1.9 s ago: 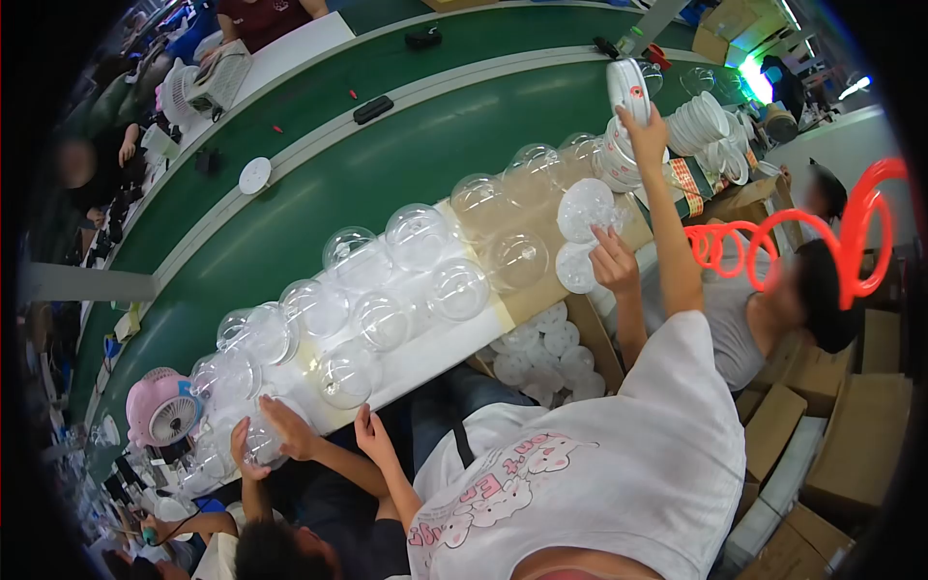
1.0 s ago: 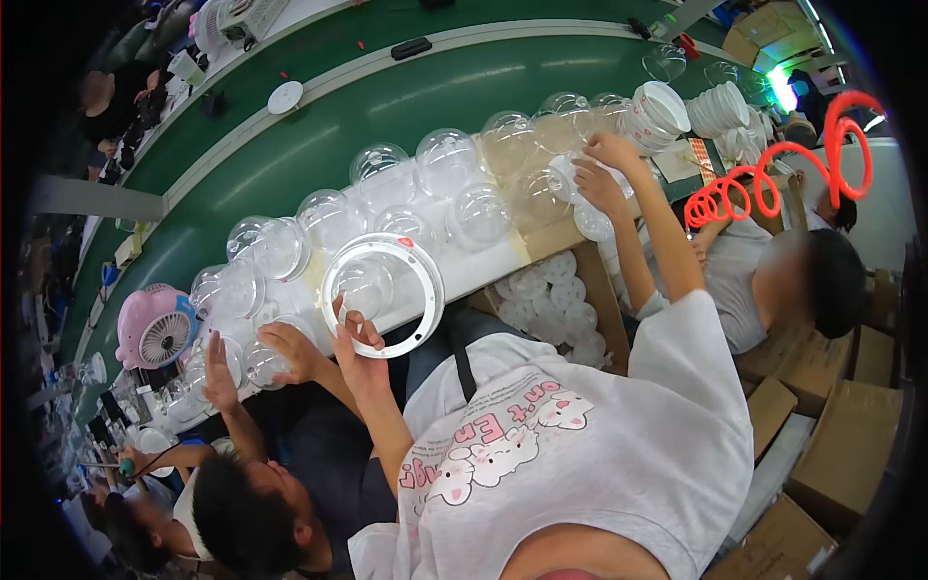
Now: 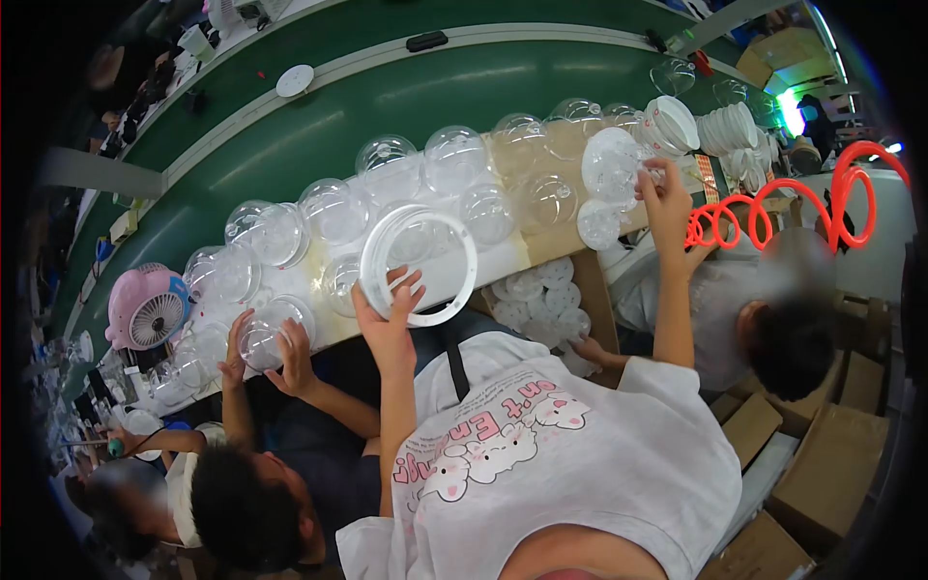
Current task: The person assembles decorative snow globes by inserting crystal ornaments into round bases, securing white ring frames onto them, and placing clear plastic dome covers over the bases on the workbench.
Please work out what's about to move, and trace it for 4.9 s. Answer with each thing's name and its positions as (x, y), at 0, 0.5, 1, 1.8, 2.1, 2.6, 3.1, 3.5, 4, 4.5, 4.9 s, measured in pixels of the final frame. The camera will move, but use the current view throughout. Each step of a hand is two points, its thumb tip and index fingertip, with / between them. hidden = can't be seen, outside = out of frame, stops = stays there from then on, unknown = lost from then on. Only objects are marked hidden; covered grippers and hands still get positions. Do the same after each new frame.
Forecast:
white ring frame: (418, 265) (415, 271) (373, 290) (356, 289) (352, 291) (329, 301) (375, 317) (371, 355) (359, 372) (326, 335) (344, 313)
round base with crystal ornament: (615, 165) (306, 429) (196, 502) (179, 479) (175, 478) (340, 303) (352, 306) (303, 398) (278, 429) (232, 453) (220, 444)
left hand: (405, 287)/(378, 266) (403, 300)/(377, 268) (344, 319)/(335, 291) (310, 324)/(321, 292) (303, 328)/(321, 303) (297, 370)/(349, 356) (343, 362)/(369, 319) (327, 361)/(345, 334) (324, 382)/(340, 364) (318, 372)/(320, 355) (329, 359)/(324, 331)
right hand: (643, 173)/(642, 166) (484, 288)/(467, 263) (378, 250)/(394, 220) (388, 264)/(396, 250) (401, 253)/(405, 236) (447, 253)/(434, 227) (498, 209)/(466, 200) (410, 217)/(389, 223) (375, 262)/(366, 268) (415, 273)/(426, 267) (409, 282)/(415, 273)

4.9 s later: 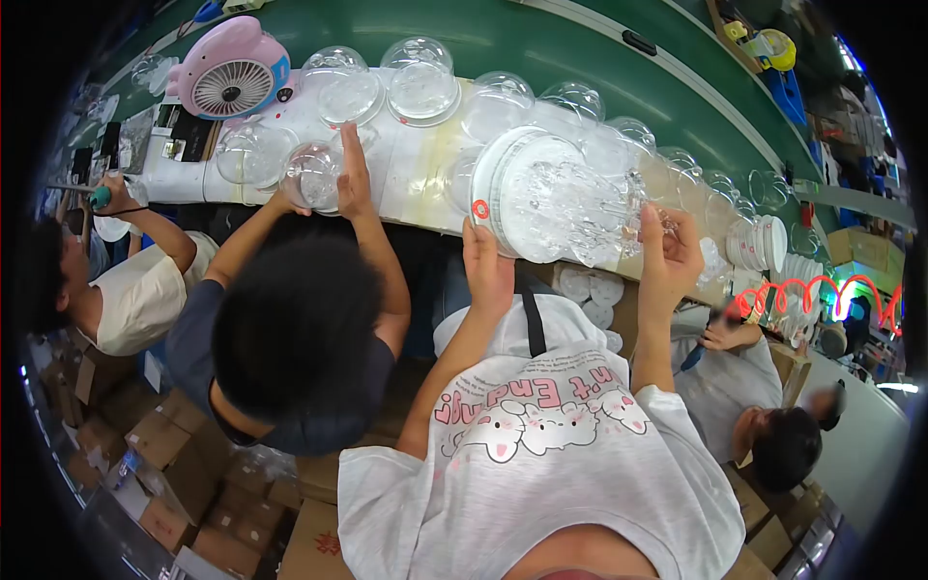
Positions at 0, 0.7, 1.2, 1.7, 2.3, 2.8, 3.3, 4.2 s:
white ring frame: (529, 194) (470, 212) (485, 251) (430, 258) (413, 210) (419, 189) (414, 174) (397, 166)
round base with crystal ornament: (548, 196) (469, 212) (485, 253) (429, 259) (412, 210) (421, 187) (415, 174) (397, 164)
clear plastic dome: (475, 181) (475, 181) (475, 181) (475, 181) (499, 184) (428, 159) (403, 164) (402, 157)
left hand: (479, 225)/(485, 197) (407, 234)/(427, 198) (440, 267)/(449, 249) (411, 285)/(412, 269) (401, 235)/(407, 227) (411, 209)/(413, 221) (426, 206)/(376, 201) (427, 217)/(384, 210)
right hand: (647, 214)/(649, 210) (516, 257)/(534, 197) (521, 252)/(529, 213) (481, 210)/(498, 173) (515, 173)/(528, 166) (434, 143)/(449, 131) (395, 160)/(405, 145) (478, 172)/(489, 145)

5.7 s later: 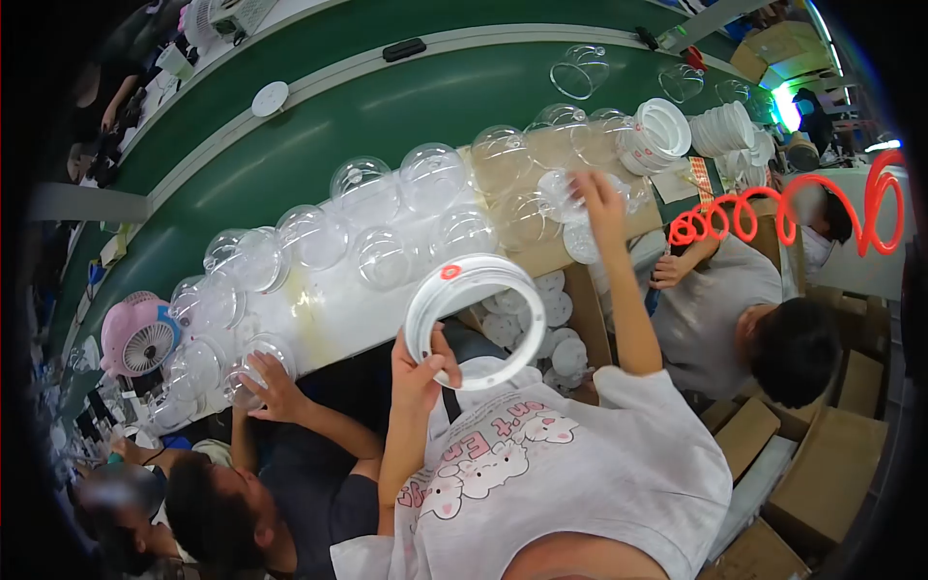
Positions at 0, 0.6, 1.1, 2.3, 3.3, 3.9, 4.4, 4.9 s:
white ring frame: (474, 320) (371, 349) (339, 359) (283, 414) (306, 349) (282, 341) stops
round base with crystal ornament: (563, 194) (595, 179) (378, 383) (316, 396) (315, 339) (295, 330) (297, 315) (295, 320)
clear plastic dome: (310, 235) (310, 235) (310, 235) (310, 235) (310, 235) (310, 235) (310, 237) (267, 298)
left hand: (437, 364)/(437, 324) (338, 359)/(337, 341) (301, 355)/(329, 359) (280, 433)/(288, 404) (302, 363)/(299, 337) (330, 349)/(306, 355) (324, 325)/(277, 346) (321, 333)/(277, 348)
right hand: (576, 181)/(570, 181) (618, 212)/(625, 201) (485, 410)/(458, 420) (403, 443)/(393, 453) (311, 355)/(307, 337) (288, 324)/(267, 323) (279, 247)/(284, 223) (231, 326)/(236, 304)

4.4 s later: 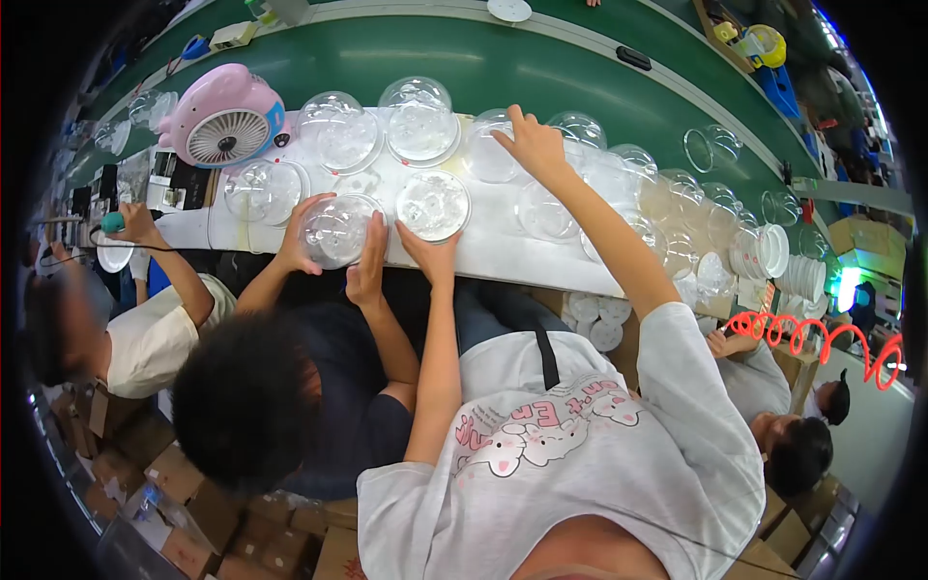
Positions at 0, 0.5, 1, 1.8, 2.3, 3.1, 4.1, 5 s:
white ring frame: (432, 206) (432, 206) (436, 202) (436, 202) (436, 203) (430, 205) (381, 206) (334, 230)
round base with crystal ornament: (432, 204) (432, 206) (435, 203) (435, 202) (434, 202) (430, 204) (379, 206) (329, 233)
clear plastic dome: (497, 145) (464, 169) (426, 200) (422, 205) (422, 204) (426, 202) (378, 206) (322, 235)
left hand: (459, 231)/(398, 220) (453, 236)/(393, 223) (453, 234)/(397, 225) (453, 235)/(395, 225) (453, 235)/(396, 225) (454, 236)/(399, 224) (429, 225)/(392, 215) (449, 303)/(421, 282)
right hand: (496, 133)/(516, 117) (474, 163)/(498, 148) (420, 205)/(425, 185) (414, 209)/(412, 191) (416, 212)/(415, 196) (420, 211)/(415, 195) (494, 257)/(496, 216) (764, 250)/(766, 247)

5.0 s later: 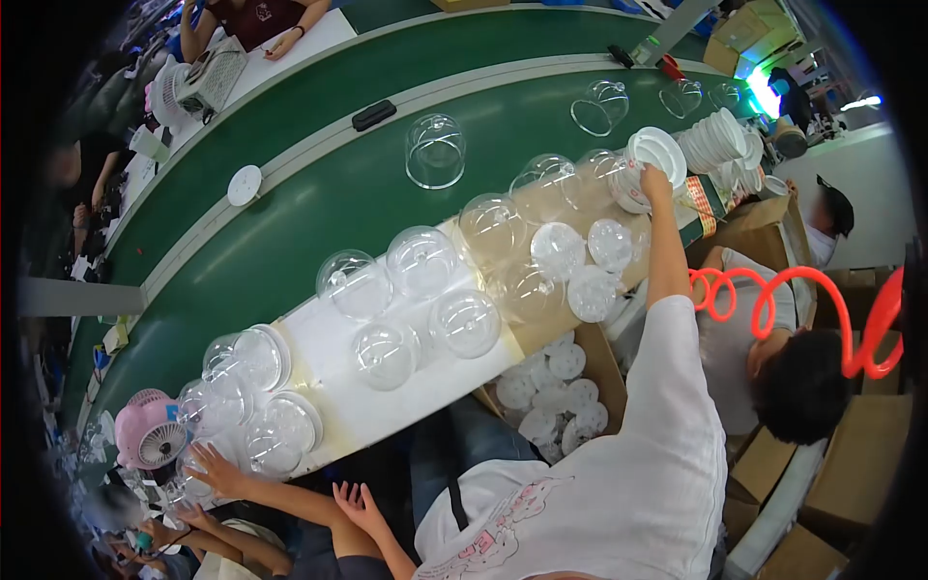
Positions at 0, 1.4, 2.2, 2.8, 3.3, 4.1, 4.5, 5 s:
white ring frame: (657, 158) (323, 451) (343, 443) (321, 408) (321, 408) (327, 412) (396, 483) (410, 471)
round base with crystal ornament: (558, 249) (558, 249) (553, 250) (585, 263) (330, 459) (348, 413) (379, 443) (413, 462)
left hand: (362, 485)/(334, 482) (320, 486)/(302, 454) (337, 473)/(333, 464) (319, 433)/(296, 431) (316, 483)/(316, 460) (336, 430)/(320, 437) (370, 463)/(372, 449) (373, 449)/(388, 442)
right hand: (643, 172)/(644, 164) (356, 382)/(352, 383) (561, 258)/(573, 246) (627, 283)/(629, 277) (329, 510)/(323, 492) (330, 416)/(337, 399) (356, 432)/(362, 421) (396, 441)/(397, 434)

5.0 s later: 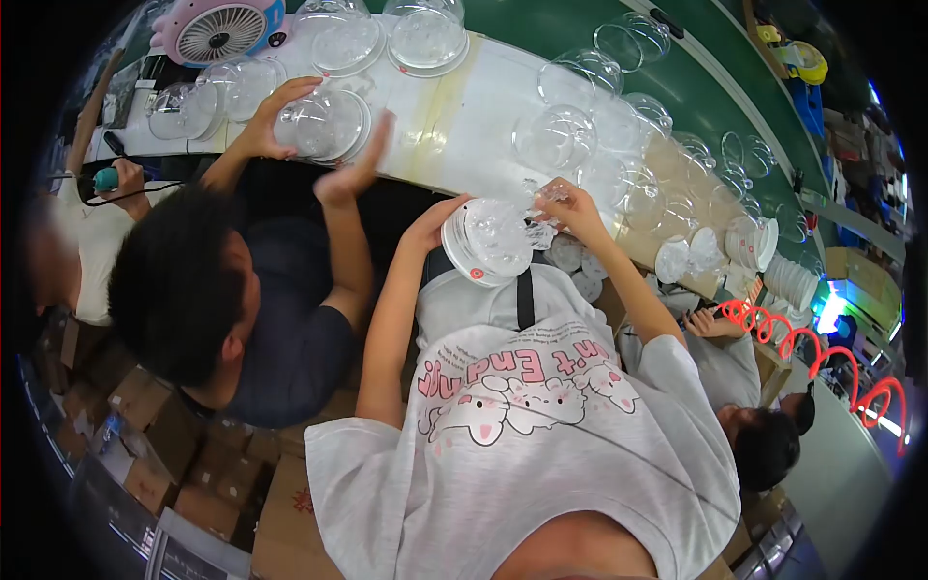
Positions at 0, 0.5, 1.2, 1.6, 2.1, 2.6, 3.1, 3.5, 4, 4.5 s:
white ring frame: (486, 241) (484, 244) (481, 246) (475, 238) (475, 231) (465, 177) (484, 179) (471, 172) (472, 181) (423, 134)
round base with crystal ornament: (494, 236) (492, 242) (481, 243) (475, 239) (474, 232) (473, 182) (487, 177) (476, 173) (476, 183) (426, 132)
left hand: (469, 194)/(485, 202) (470, 195)/(487, 204) (458, 203)/(472, 202) (451, 203)/(464, 195) (437, 197)/(448, 182) (395, 163)/(422, 133) (418, 154)/(444, 125) (402, 154)/(426, 120) (406, 158)/(430, 126) (358, 129)/(386, 108)
right hand: (541, 201)/(540, 198) (529, 208)/(530, 203) (503, 215)/(501, 195) (523, 225)/(514, 215) (518, 220)/(514, 208) (532, 181)/(529, 169) (574, 168)/(570, 116) (541, 154)/(540, 127) (527, 167)/(522, 140) (451, 108)/(467, 97)

